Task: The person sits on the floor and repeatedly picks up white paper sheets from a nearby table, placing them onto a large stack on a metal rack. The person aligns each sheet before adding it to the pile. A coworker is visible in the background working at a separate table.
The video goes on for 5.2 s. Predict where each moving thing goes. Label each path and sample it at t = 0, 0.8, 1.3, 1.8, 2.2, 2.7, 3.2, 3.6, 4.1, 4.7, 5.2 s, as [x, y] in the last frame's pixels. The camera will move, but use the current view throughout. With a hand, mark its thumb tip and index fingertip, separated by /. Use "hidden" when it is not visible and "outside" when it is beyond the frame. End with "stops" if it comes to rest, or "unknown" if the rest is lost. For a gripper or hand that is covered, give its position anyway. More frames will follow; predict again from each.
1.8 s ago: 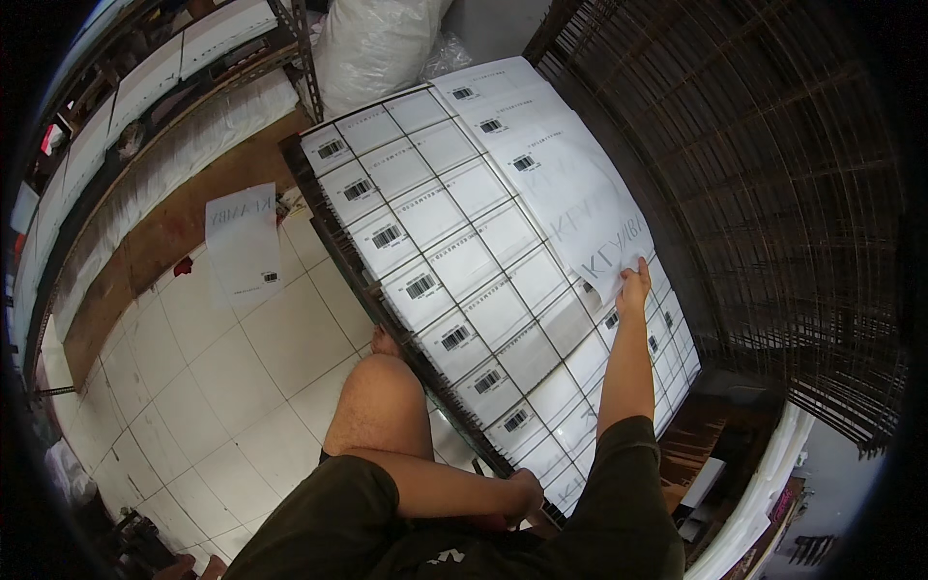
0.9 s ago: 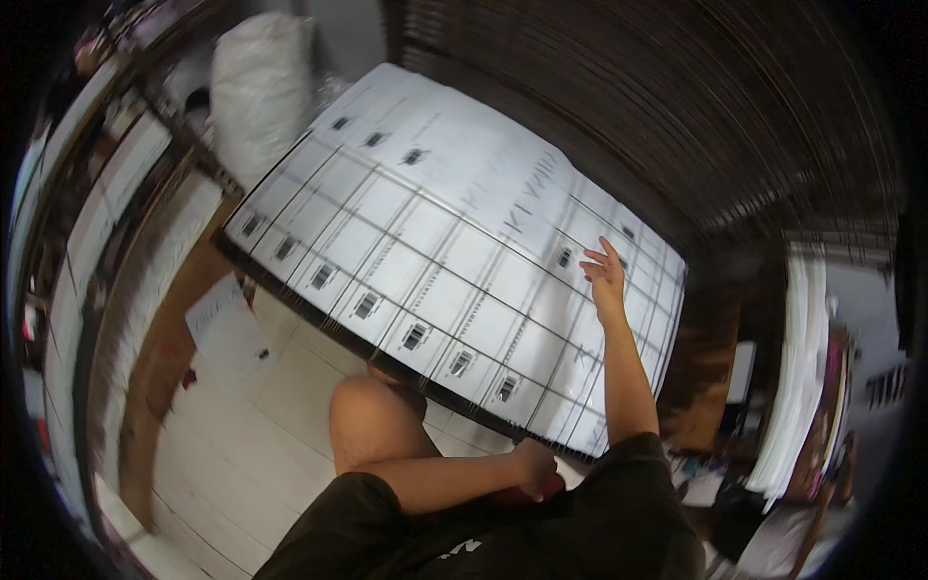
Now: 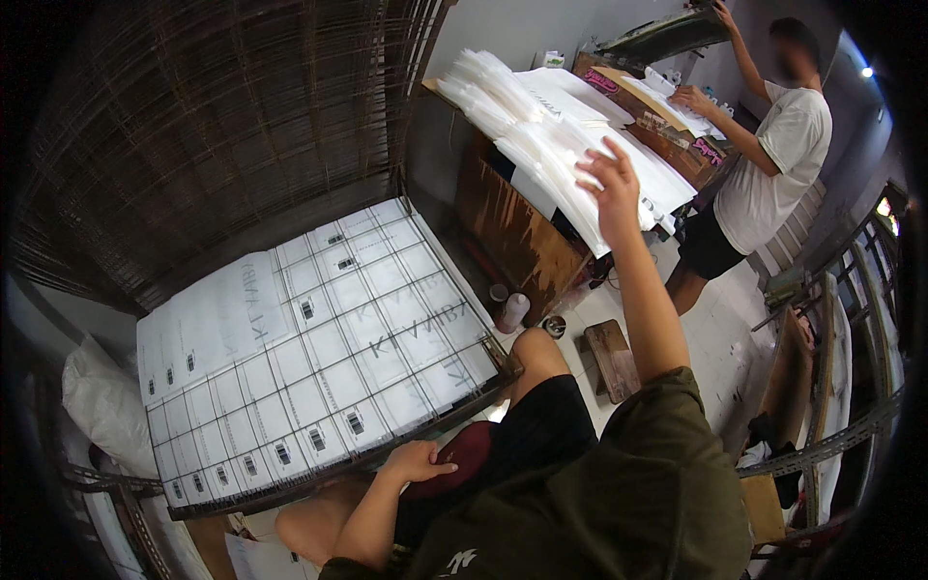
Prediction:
white printed sheet: [642, 177] [613, 116] [284, 263] [200, 366] [238, 302] [259, 303] stops
left hand: [456, 471]/[428, 464] [465, 462]/[437, 457] [476, 467]/[460, 451] [483, 477]/[481, 449] [477, 463]/[473, 443] [468, 453]/[463, 442] [473, 457]/[460, 441] [472, 457]/[460, 439] [471, 460]/[458, 443] [462, 469]/[440, 457] [456, 467]/[428, 458]
right hand: [598, 163]/[603, 140] [621, 98]/[629, 94] [319, 131]/[284, 103] [236, 219]/[194, 205] [323, 264]/[310, 237] [322, 274]/[316, 250] [321, 273]/[315, 248] [319, 273]/[315, 248] [335, 278]/[325, 252] [489, 255]/[480, 220] [649, 125]/[654, 134]

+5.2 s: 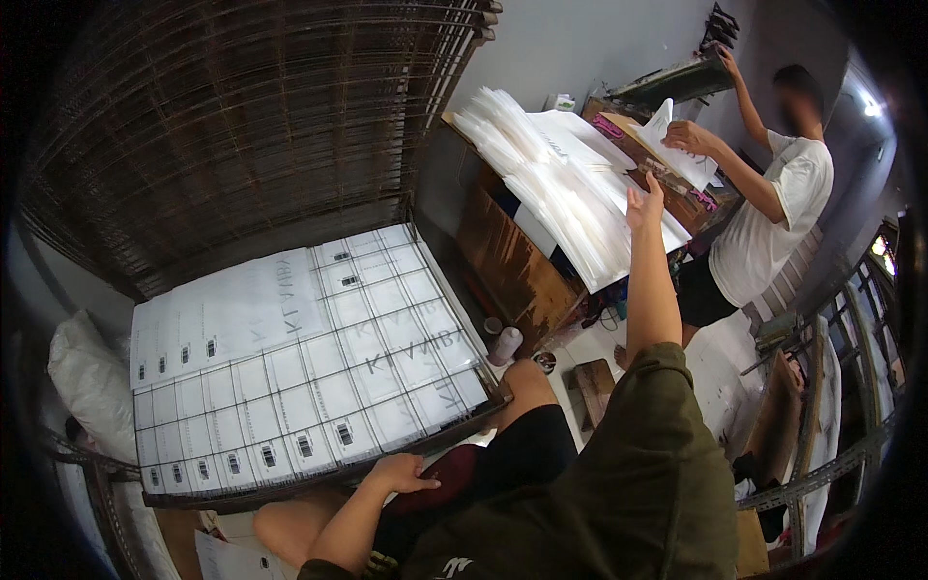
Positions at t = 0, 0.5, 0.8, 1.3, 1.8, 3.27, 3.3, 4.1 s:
white printed sheet: [642, 207] [628, 163] [484, 125] [298, 327] [244, 301] [289, 299] stops
left hand: [439, 487]/[412, 477] [443, 485]/[419, 474] [450, 487]/[431, 476] [461, 499]/[444, 486] [457, 487]/[449, 472] [469, 477]/[459, 465] [470, 475]/[460, 464] [442, 479]/[415, 471]
right hand: [646, 172]/[651, 180] [628, 147]/[632, 147] [544, 91]/[562, 68] [306, 205]/[272, 169] [325, 206]/[303, 174] [366, 288]/[366, 264] [369, 292]/[367, 268] [478, 366]/[483, 337]

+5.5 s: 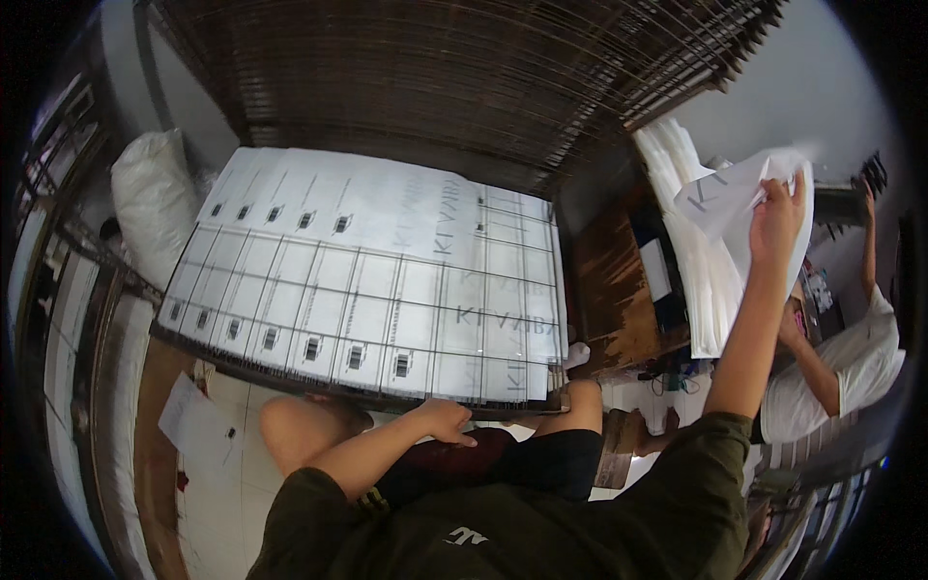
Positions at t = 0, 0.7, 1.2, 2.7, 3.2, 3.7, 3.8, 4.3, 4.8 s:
white printed sheet: [747, 210] [451, 220] [441, 208] stops
left hand: [473, 447]/[452, 429] [469, 472]/[459, 453] [474, 466]/[465, 447] [486, 457]/[482, 439] outside/[700, 564] unknown
right hand: [769, 181]/[790, 163] [605, 175]/[532, 114] [543, 236]/[542, 212] [602, 380]/[610, 366] [580, 424]/[589, 412] [586, 420]/[592, 410] [587, 422]/[592, 412] [579, 425]/[587, 414] [574, 425]/[584, 415]

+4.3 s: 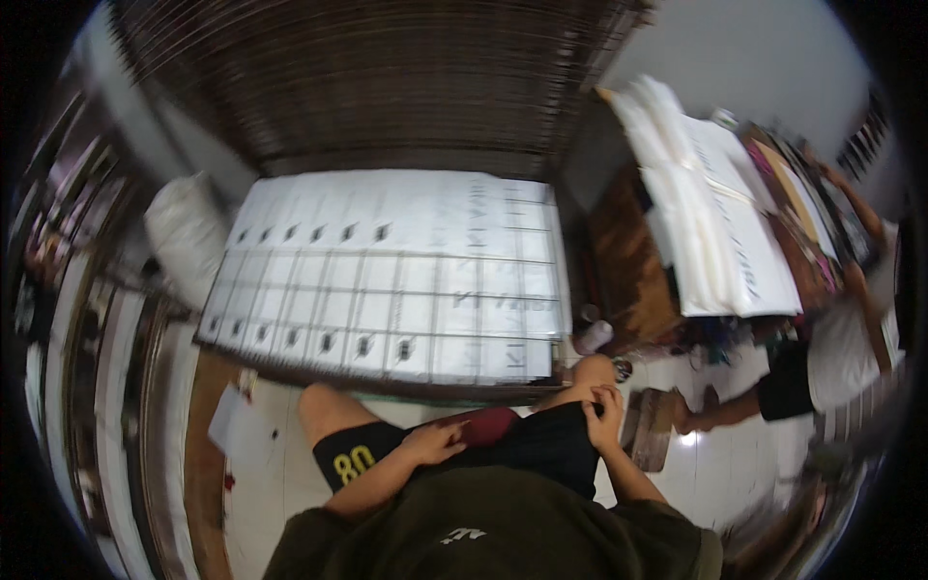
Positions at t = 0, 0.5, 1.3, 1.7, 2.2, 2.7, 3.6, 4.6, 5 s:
white printed sheet: [747, 254] [747, 254] [747, 254] [747, 254] [733, 236] [685, 121] [414, 237] [477, 224] [479, 225]
left hand: [466, 444]/[456, 437] [468, 442]/[454, 436] outside [464, 417]/[463, 396] [449, 410]/[438, 404] [499, 419]/[466, 406] [495, 416]/[467, 416] stops
right hand: [585, 403]/[593, 392] [580, 404]/[590, 392] [577, 402]/[586, 391] [769, 228]/[768, 224] [733, 204]/[724, 221] [653, 69]/[662, 51] [485, 163]/[445, 137] [542, 235]/[541, 215] [545, 236]/[545, 219]

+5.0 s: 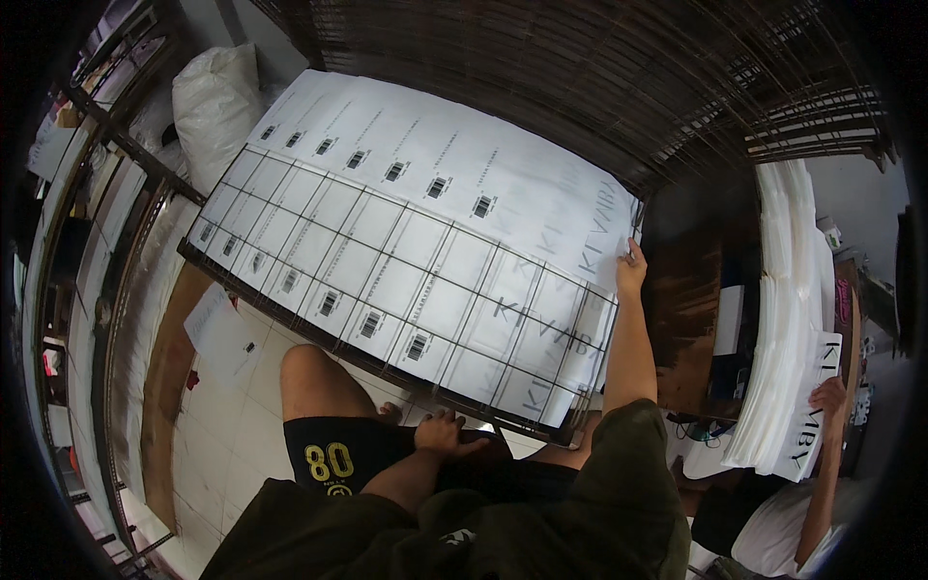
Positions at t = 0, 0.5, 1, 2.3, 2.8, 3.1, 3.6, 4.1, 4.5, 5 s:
right hand: [619, 259]/[627, 240] [616, 390]/[627, 378] [562, 508]/[592, 485] [578, 468]/[617, 452] [579, 466]/[616, 446] [577, 464]/[617, 446] [582, 455]/[619, 444] [570, 461]/[584, 444] [548, 469]/[552, 458] [543, 426]/[591, 401]

